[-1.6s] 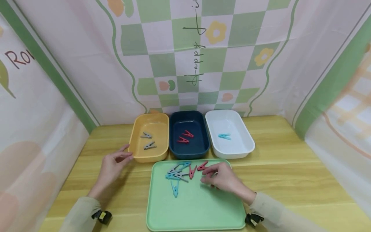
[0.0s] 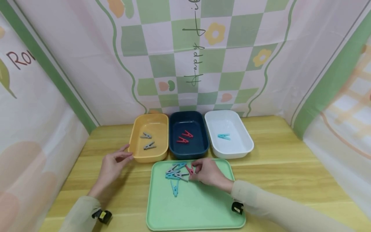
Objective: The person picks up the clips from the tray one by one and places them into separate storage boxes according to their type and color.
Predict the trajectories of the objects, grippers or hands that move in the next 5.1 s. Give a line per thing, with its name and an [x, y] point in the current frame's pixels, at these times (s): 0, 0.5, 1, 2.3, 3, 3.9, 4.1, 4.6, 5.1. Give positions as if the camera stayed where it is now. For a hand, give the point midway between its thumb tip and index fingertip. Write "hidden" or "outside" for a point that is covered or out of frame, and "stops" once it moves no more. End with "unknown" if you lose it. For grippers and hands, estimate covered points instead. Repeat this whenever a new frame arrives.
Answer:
red clothespin: [191, 171] [195, 170] [194, 170] [196, 162] [205, 149] [205, 136] [201, 132] [192, 129] [190, 134]
right hand: [198, 172] [205, 173] [206, 174] [209, 166] [219, 153] [219, 138] [214, 134] [204, 130] [202, 134]

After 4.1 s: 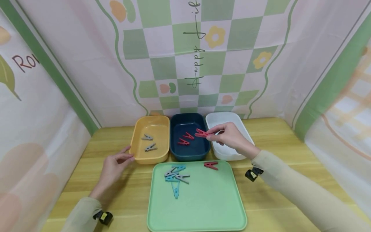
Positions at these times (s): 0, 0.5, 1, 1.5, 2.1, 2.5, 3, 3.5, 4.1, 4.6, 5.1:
red clothespin: [202, 134] [193, 130] [191, 136] [193, 143] stops
right hand: [215, 136] [205, 131] [202, 136] [204, 134] [205, 138] [210, 145] [215, 157] [219, 165] [223, 168] [225, 169] [227, 169]

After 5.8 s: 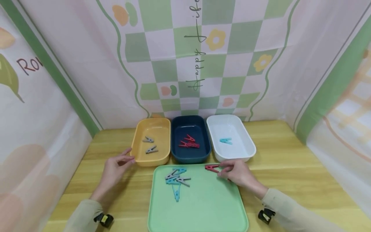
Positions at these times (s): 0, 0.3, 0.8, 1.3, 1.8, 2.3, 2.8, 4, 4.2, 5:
red clothespin: [212, 168] [211, 168] [209, 169] [209, 169] [208, 172] [209, 173] [208, 174] [205, 167] [204, 166] [202, 159]
right hand: [227, 171] [225, 171] [224, 172] [222, 172] [222, 174] [222, 174] [221, 175] [219, 167] [218, 165] [215, 159]

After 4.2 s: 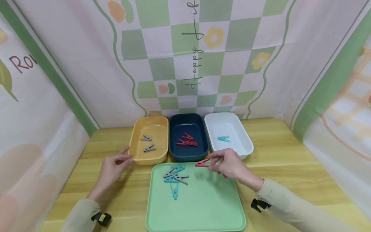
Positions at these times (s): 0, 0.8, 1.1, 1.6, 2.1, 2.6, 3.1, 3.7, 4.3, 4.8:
red clothespin: [202, 164] [200, 158] [198, 154] [197, 146] [192, 140] [186, 139] [184, 139] [185, 142] [186, 149] [186, 149]
right hand: [215, 163] [213, 157] [211, 153] [211, 146] [206, 141] [199, 139] [195, 139] [193, 140] [196, 139] [202, 156]

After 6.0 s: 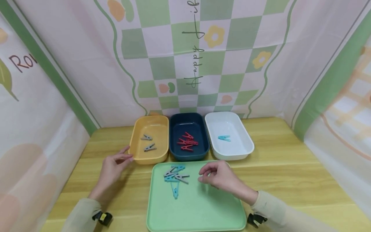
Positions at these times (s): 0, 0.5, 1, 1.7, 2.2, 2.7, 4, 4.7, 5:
gray clothespin: [181, 179] [181, 179] [181, 179] [181, 179] [181, 178] [181, 178] [186, 178] [186, 176] [185, 170]
right hand: [207, 177] [203, 179] [202, 180] [197, 180] [195, 179] [194, 180] [198, 178] [198, 174] [199, 169]

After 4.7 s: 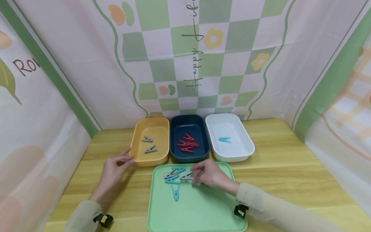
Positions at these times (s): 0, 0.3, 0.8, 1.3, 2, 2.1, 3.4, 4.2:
gray clothespin: [187, 177] [186, 171] [183, 163] [177, 155] [164, 147] [162, 146] [148, 139] [153, 143]
right hand: [199, 176] [199, 171] [196, 164] [190, 156] [177, 146] [174, 146] [158, 138] [161, 135]

